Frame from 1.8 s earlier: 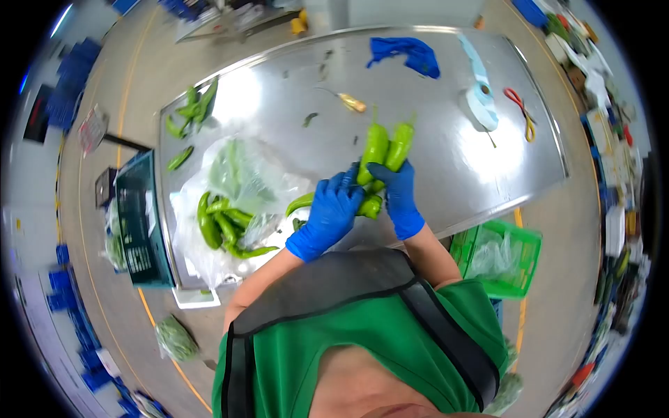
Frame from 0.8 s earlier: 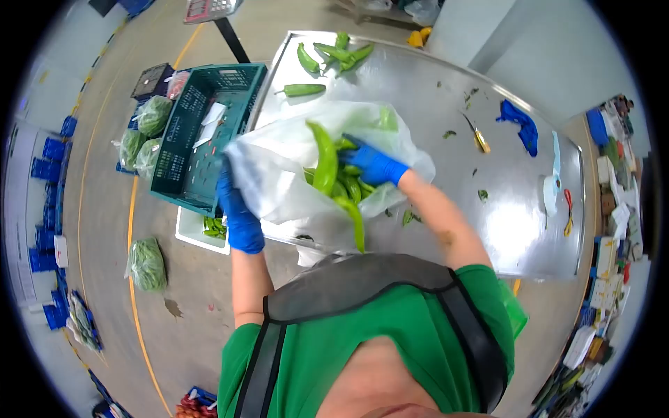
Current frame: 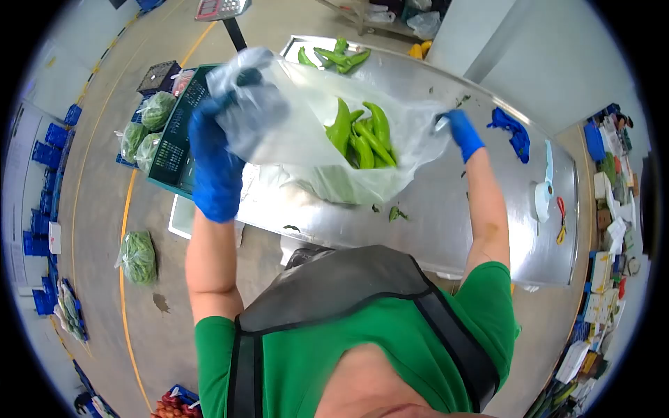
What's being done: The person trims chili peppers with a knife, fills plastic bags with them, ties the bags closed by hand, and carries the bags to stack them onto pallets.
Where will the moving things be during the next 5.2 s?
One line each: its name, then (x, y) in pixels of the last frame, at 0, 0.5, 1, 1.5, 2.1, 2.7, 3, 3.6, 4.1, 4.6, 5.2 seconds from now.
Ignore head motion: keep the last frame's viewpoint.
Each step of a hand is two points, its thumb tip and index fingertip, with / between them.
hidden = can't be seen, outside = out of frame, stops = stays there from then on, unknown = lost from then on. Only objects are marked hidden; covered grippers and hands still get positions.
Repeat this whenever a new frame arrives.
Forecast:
clear plastic packing bag: (340, 136) (192, 60) (171, 132) (191, 125) stops

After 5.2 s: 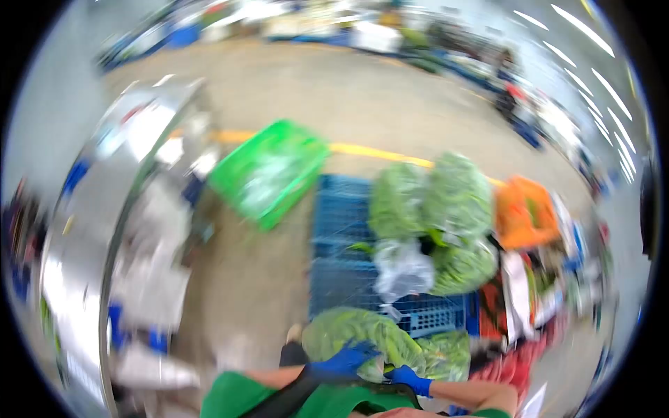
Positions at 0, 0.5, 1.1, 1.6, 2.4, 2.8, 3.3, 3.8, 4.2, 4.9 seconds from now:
large tied bag of green peppers: (361, 343) (211, 353) (35, 299) (31, 260) (23, 273) (26, 284) (25, 283) (26, 281) hidden hidden
curved knife with wooden handle: (66, 232) (66, 232) (66, 232) (53, 238) (27, 252) hidden (22, 245) (23, 240) hidden (32, 302)
left hand: (369, 367)/(372, 351) (210, 396)/(209, 384) unknown
right hand: (385, 384)/(387, 382) (215, 404)/(219, 398) unknown

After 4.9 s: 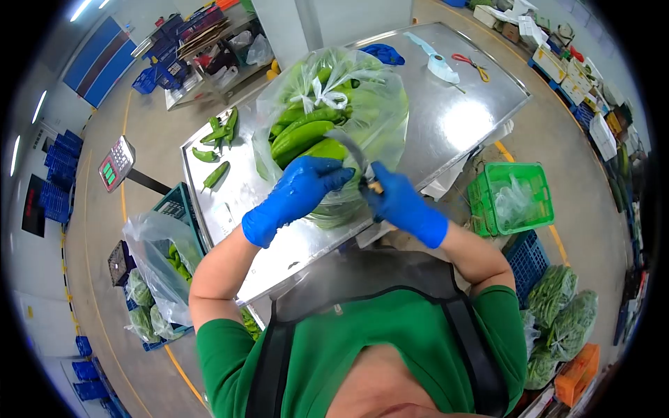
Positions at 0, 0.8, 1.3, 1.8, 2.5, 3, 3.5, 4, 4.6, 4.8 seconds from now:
large tied bag of green peppers: (332, 131) (323, 143) (328, 115) (359, 79) (358, 81) (361, 89) stops
curved knife with wooden handle: (361, 167) (422, 132) (398, 89) (382, 52) (330, 157) (338, 168) (346, 179) (465, 164) (515, 270) (511, 217)
thick curved green pepper: hidden hidden hidden hidden (334, 88) (334, 88) (328, 80) (411, 138) (507, 189) (489, 181)
left hand: (347, 178)/(343, 178) (197, 229)/(206, 232) (274, 164)/(277, 157) (279, 80)/(272, 90) (288, 80)/(288, 86) (268, 93)/(272, 95) (322, 70)/(317, 78) (412, 152)/(419, 116) (514, 199)/(521, 181) (496, 194)/(493, 175)
right hand: (368, 190)/(371, 176) (384, 148)/(408, 130) (395, 99)/(406, 94) (379, 70)/(379, 50) (344, 158)/(342, 157) (353, 162)/(347, 151) (356, 187)/(357, 183) (473, 186)/(474, 165) (513, 265)/(513, 263) (505, 229)/(512, 218)

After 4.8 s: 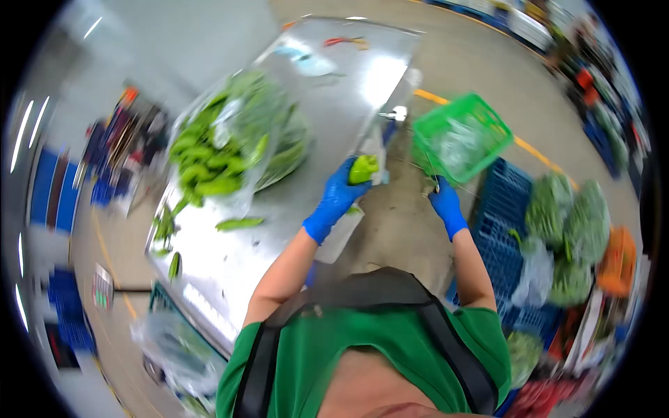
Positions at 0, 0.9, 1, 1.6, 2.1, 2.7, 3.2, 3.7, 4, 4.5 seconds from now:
curved knife with wooden handle: (432, 180) (223, 250) (214, 251) (205, 148) (294, 173) (340, 215) (257, 241) stops
thick curved green pepper: (362, 170) (227, 308) (221, 299) (231, 254) stops
green chili pepper: hidden hidden hidden hidden (269, 183) (281, 208) (164, 209) (186, 251) (177, 277) (167, 318)
small green chili pepper: (180, 206) (180, 206) (180, 206) (180, 206) (180, 206) (180, 206) (186, 201) (197, 229) (193, 260) (179, 304)
handful of green peppers: hidden hidden hidden hidden hidden hidden hidden (197, 197) (190, 195) (157, 264)
left hand: (369, 183)/(360, 163) (215, 304)/(219, 296) (211, 291)/(212, 285) (192, 231)/(178, 216) (267, 194)/(280, 176) (282, 216)/(281, 202) (169, 207)/(166, 207) (176, 242)/(190, 230) (170, 271)/(174, 255) (159, 321)/(161, 305)
right hand: (433, 194)/(437, 178) (230, 251)/(222, 246) (219, 249)/(212, 244) (190, 174)/(196, 155) (298, 183)/(286, 163) (338, 223)/(337, 216) (217, 231)/(204, 221) (221, 206)/(194, 192) (213, 205)/(185, 191) (161, 265)/(154, 250)

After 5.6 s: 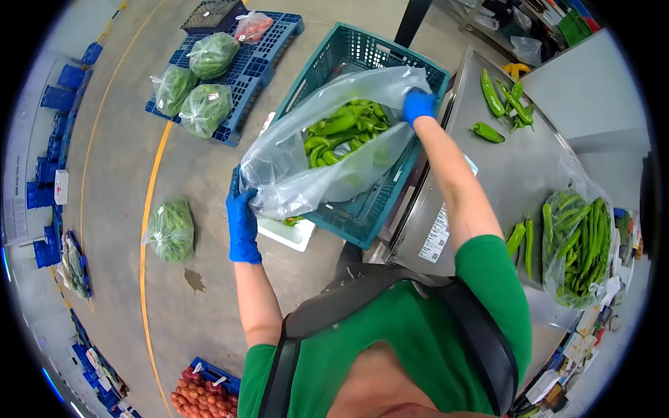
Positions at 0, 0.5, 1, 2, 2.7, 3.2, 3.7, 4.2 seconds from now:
clear plastic packing bag: (334, 144) (340, 131) stops
large bunch of green peppers: hidden hidden hidden hidden (602, 247) (596, 242) (547, 244) (512, 256)
left hand: (257, 193)/(245, 166) (319, 186)/(308, 152) (359, 159)/(347, 133) (334, 127)/(332, 129) (539, 236)/(537, 213) (603, 227)/(594, 212) (548, 223)/(549, 224) (497, 220)/(495, 222)
right hand: (405, 110)/(409, 97) (398, 75)/(418, 59) (364, 113)/(364, 108) (486, 262)/(485, 256) (607, 238)/(617, 241) (604, 243)/(606, 239) (557, 246)/(563, 244) (574, 269)/(578, 265)

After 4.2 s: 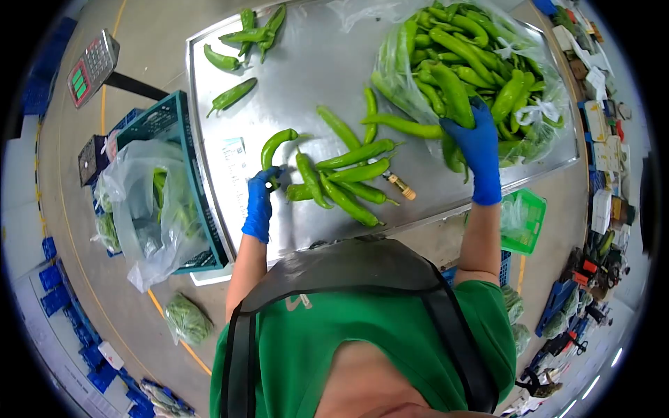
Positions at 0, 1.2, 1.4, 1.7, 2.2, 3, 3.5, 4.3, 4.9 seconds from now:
curved knife with wooden handle: (395, 182) (395, 182) (395, 182) (395, 182) (395, 182) (395, 182) hidden hidden (380, 175)
large bunch of green peppers: (345, 176) (339, 154) (337, 143) (326, 111) (144, 179) (179, 222) (158, 212) hidden hidden
long slender green pepper: (365, 146) (365, 146) (365, 146) (365, 146) (365, 146) (365, 146) (348, 155) (323, 168) (340, 172)
pointed green chili pepper: hidden hidden hidden hidden hidden hidden (164, 204) (181, 246) (242, 233)
left hand: (272, 171)/(281, 169) (321, 160)/(314, 151) (327, 138)/(320, 125) (320, 116)/(305, 94) (154, 208)/(138, 158) (164, 214)/(159, 202) (169, 207)/(165, 207) (184, 260)/(182, 240) (247, 246)/(249, 227)
right hand: (439, 126)/(447, 113) (342, 145)/(323, 118) (338, 143)/(318, 112) (326, 121)/(308, 69) (155, 209)/(136, 122) (166, 205)/(169, 195) (161, 184)/(163, 176) (300, 173)/(306, 157) (338, 189)/(345, 177)

